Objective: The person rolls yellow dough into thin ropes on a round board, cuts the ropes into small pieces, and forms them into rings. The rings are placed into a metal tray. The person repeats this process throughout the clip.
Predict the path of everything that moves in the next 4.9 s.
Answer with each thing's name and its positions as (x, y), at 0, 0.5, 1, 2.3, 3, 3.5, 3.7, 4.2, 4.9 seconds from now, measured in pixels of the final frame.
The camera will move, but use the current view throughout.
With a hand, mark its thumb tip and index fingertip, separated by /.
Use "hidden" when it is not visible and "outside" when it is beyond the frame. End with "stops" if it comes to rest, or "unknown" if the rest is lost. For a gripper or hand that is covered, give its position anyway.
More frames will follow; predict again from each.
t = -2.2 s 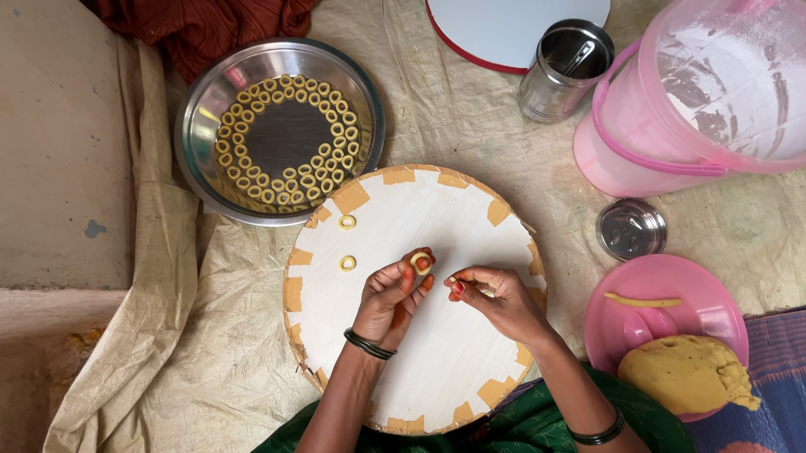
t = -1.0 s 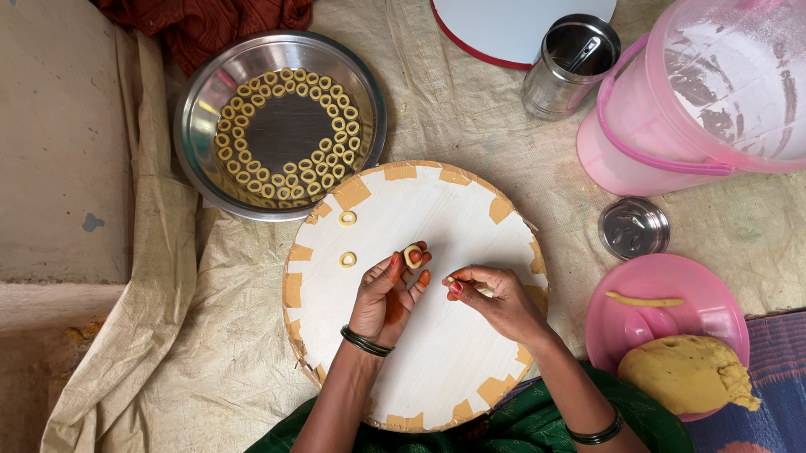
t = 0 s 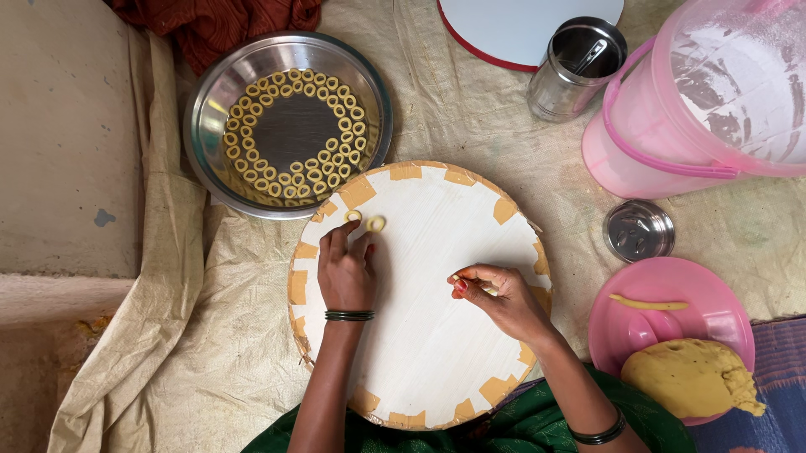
yellow dough ring: hidden hidden hidden (449, 265) (454, 275) (440, 266) (423, 253) (417, 254) (414, 251)
left hand: (366, 244)/(367, 231) (449, 288)/(454, 265) (437, 283)/(451, 266) (444, 279)/(455, 266) (450, 290)/(460, 274) (441, 280)/(439, 271) (415, 261)/(426, 249) (409, 261)/(422, 247) (397, 263)/(412, 256)
right hand: (457, 287)/(449, 284) (460, 284)/(453, 257) (455, 288)/(456, 272) (453, 288)/(450, 278) (459, 294)/(452, 290) (466, 285)/(457, 281) stops

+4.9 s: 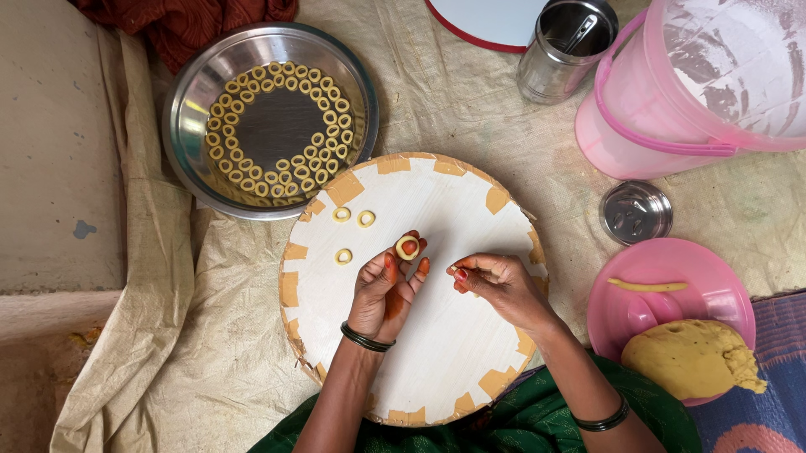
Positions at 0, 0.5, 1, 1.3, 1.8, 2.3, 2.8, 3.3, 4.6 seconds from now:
yellow dough ring: (407, 247) (316, 226) (394, 231) stops
yellow dough ring: hidden hidden hidden hidden hidden hidden (445, 261) (446, 266) (410, 251)
left hand: (391, 260)/(406, 251) (329, 239)/(325, 230) (380, 253)/(377, 240) (430, 272)/(435, 253) (434, 274)/(438, 261) (433, 268)/(445, 257) (441, 272)/(451, 259) (447, 282)/(451, 266) (411, 263)/(416, 256)
right hand: (458, 277)/(449, 273) (459, 275)/(450, 273) (459, 273)/(450, 271) (457, 279)/(448, 259) (455, 290)/(456, 276) (465, 269)/(458, 259) (454, 284)/(449, 277) (455, 287)/(450, 281) (458, 275)/(454, 275)

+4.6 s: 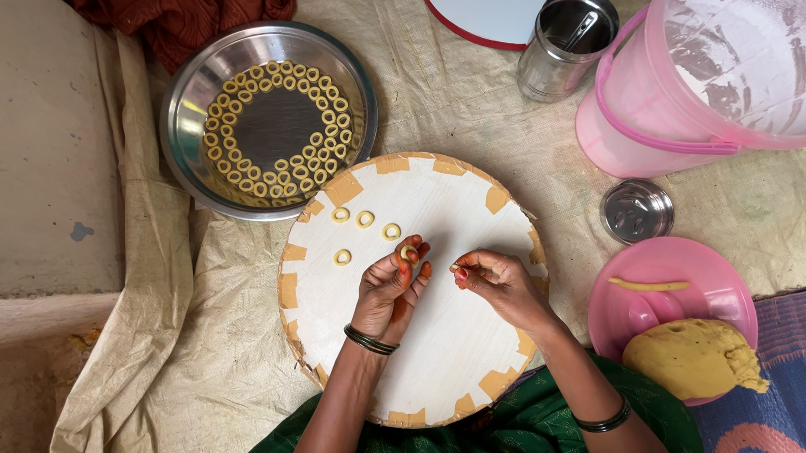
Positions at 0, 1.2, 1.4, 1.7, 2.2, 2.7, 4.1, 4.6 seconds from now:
round steel tray of dough rings: (268, 121) (268, 121) (268, 121) (268, 121) (268, 121) (274, 123) (384, 384) (458, 394)
yellow dough ring: (408, 253) (446, 270) (449, 274) (457, 275) (459, 268) (458, 258) (489, 387) (421, 367)
left hand: (409, 265)/(415, 258) (446, 286)/(450, 269) (444, 286)/(450, 273) (449, 284)/(448, 278) (281, 230)/(259, 213) (257, 203)/(264, 206) (299, 427)/(303, 428) (360, 404)/(343, 394)
right hand: (457, 276)/(453, 276) (474, 259)/(452, 260) (474, 261)/(449, 260) (470, 262)/(454, 260) (462, 266)/(444, 257) (459, 259)/(440, 250) (535, 400)/(504, 368) (411, 377)/(404, 347)

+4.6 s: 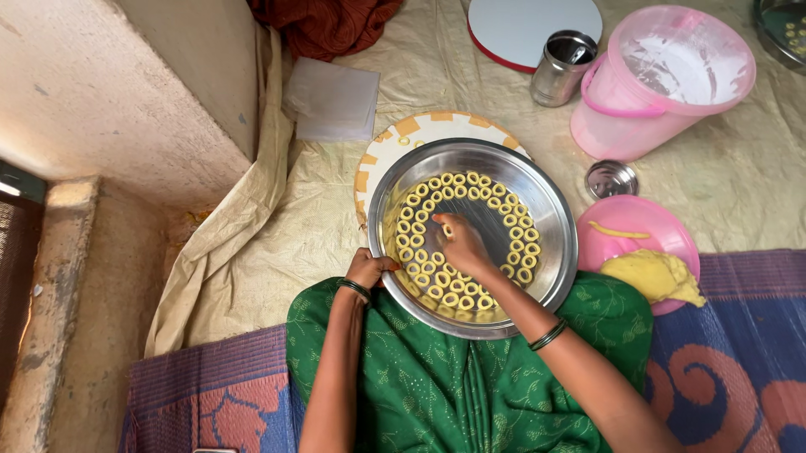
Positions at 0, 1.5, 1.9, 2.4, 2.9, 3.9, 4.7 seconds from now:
round steel tray of dough rings: (472, 238) (469, 220) (405, 144) (378, 120) (374, 116) (394, 138) (409, 137)
left hand: (397, 263)/(384, 260) (397, 250)/(401, 252) (375, 226)/(376, 231) (364, 218)/(367, 217) (366, 215)/(369, 214) (379, 218)/(384, 222) (383, 218)/(386, 223)
right hand: (440, 234)/(437, 218) (477, 211)/(467, 189) (555, 176)/(559, 158) (441, 174)/(445, 162) (421, 172)/(425, 162) (503, 140)/(504, 128) (400, 158)/(390, 147)

